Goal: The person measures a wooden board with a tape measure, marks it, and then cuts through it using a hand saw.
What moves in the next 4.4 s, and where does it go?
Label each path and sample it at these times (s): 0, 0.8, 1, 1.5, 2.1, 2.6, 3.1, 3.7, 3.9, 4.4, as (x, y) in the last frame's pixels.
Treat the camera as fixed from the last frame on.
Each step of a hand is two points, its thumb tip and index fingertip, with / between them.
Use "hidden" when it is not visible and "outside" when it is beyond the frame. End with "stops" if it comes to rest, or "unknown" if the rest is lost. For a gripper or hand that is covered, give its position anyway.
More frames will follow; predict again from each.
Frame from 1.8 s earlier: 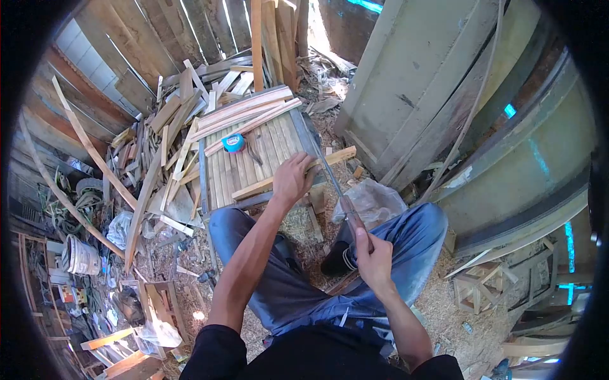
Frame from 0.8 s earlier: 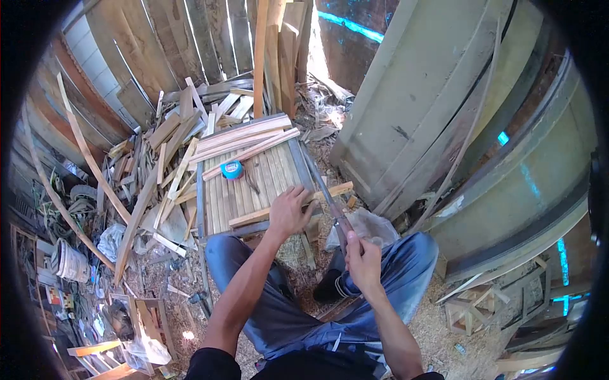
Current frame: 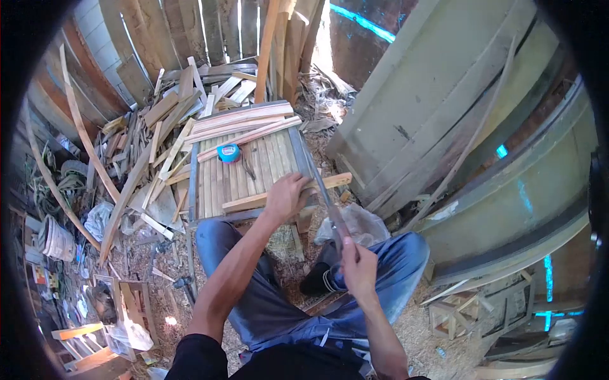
hand saw with brown handle: (334, 212) (341, 220) (340, 210) (336, 219) (340, 210) (333, 219) (340, 205) (352, 192) (348, 199) (350, 203)
right hand: (347, 239)/(343, 257) (344, 253)/(349, 262) (343, 234)/(345, 240) (334, 260)/(338, 257) (344, 232)/(346, 245) (333, 255)/(332, 250) (349, 234)/(348, 242) (359, 230)/(352, 243) (355, 228)/(352, 239) (362, 238)/(360, 254)

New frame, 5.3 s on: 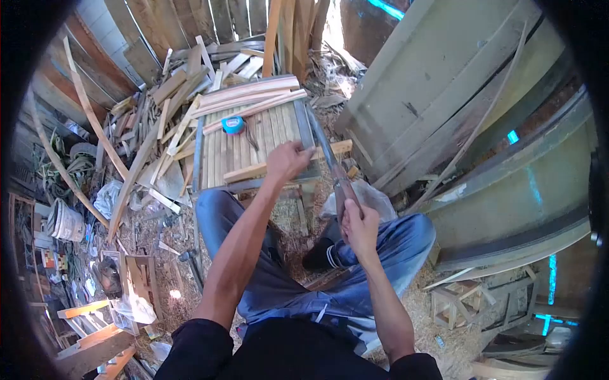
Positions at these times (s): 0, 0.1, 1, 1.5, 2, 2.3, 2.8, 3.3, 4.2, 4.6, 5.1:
hand saw with brown handle: (336, 171) (336, 173) (329, 173) (334, 195) (331, 189) (329, 187) (326, 167) (325, 168) (329, 186) (322, 156) (323, 152)
left hand: (315, 149)/(302, 153) (315, 149)/(302, 156) (316, 152)/(301, 158) (317, 149)/(303, 154) (315, 156)/(299, 160) (315, 153)/(300, 161) (313, 163)/(301, 159) (306, 165)/(305, 157) (306, 163)/(304, 157) (304, 169)/(304, 157) (307, 162)/(304, 152)
right hand: (349, 200)/(348, 220) (345, 201)/(345, 220) (339, 206)/(339, 223) (340, 223)/(342, 238) (337, 224)/(338, 239) (337, 225)/(339, 240) (333, 194)/(333, 210) (330, 200)/(329, 217) (335, 222)/(335, 237) (327, 181)/(332, 191) (332, 182)/(330, 195)

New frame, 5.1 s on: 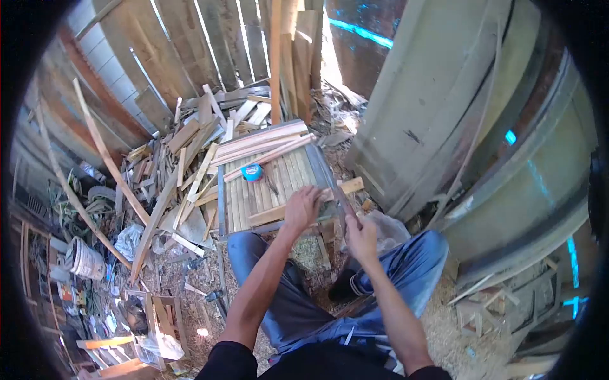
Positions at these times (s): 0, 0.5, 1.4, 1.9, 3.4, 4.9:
hand saw with brown handle: (337, 191) (339, 192) (341, 197) (352, 201) (352, 211) (353, 211)
left hand: (324, 201)/(320, 193) (327, 200)/(323, 185) (326, 202)/(321, 191) (328, 203)/(327, 191) (331, 197)/(327, 190) (333, 192)/(322, 192)
right hand: (348, 216)/(348, 229) (348, 215)/(351, 228) (353, 225)/(352, 245) (359, 228)/(364, 244) (364, 232)/(365, 247) (362, 231)/(361, 249)

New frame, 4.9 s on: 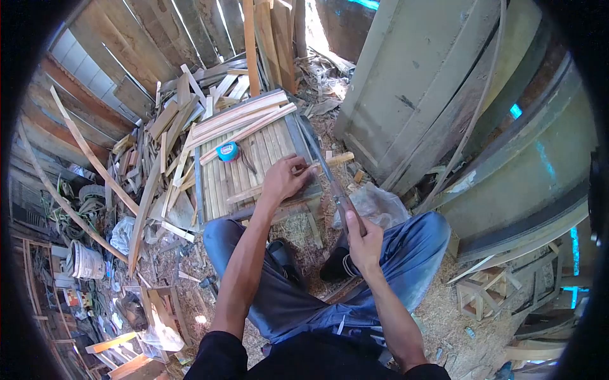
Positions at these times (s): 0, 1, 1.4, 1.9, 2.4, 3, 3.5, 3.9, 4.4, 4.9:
right hand: (348, 213)/(350, 233) (346, 215)/(345, 231) (342, 227)/(345, 235) (342, 217)/(342, 229) (345, 218)/(348, 235) (336, 214)/(341, 224) (338, 217)/(341, 221) (345, 221)/(347, 230) (343, 224)/(346, 237) (343, 221)/(345, 229)

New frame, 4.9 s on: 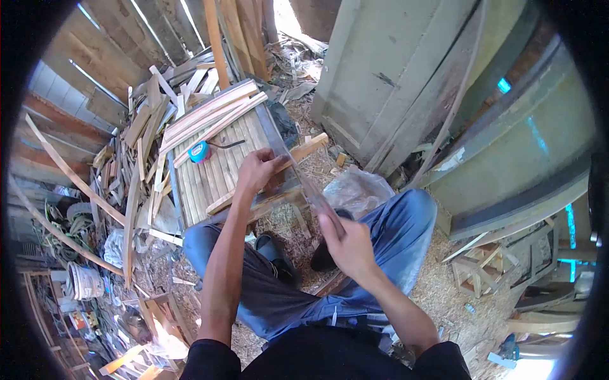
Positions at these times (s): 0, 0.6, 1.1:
hand saw with brown handle: (308, 187) (324, 212) (325, 213)
right hand: (323, 217)/(328, 224) (337, 245)/(342, 259) (336, 245)/(341, 251)

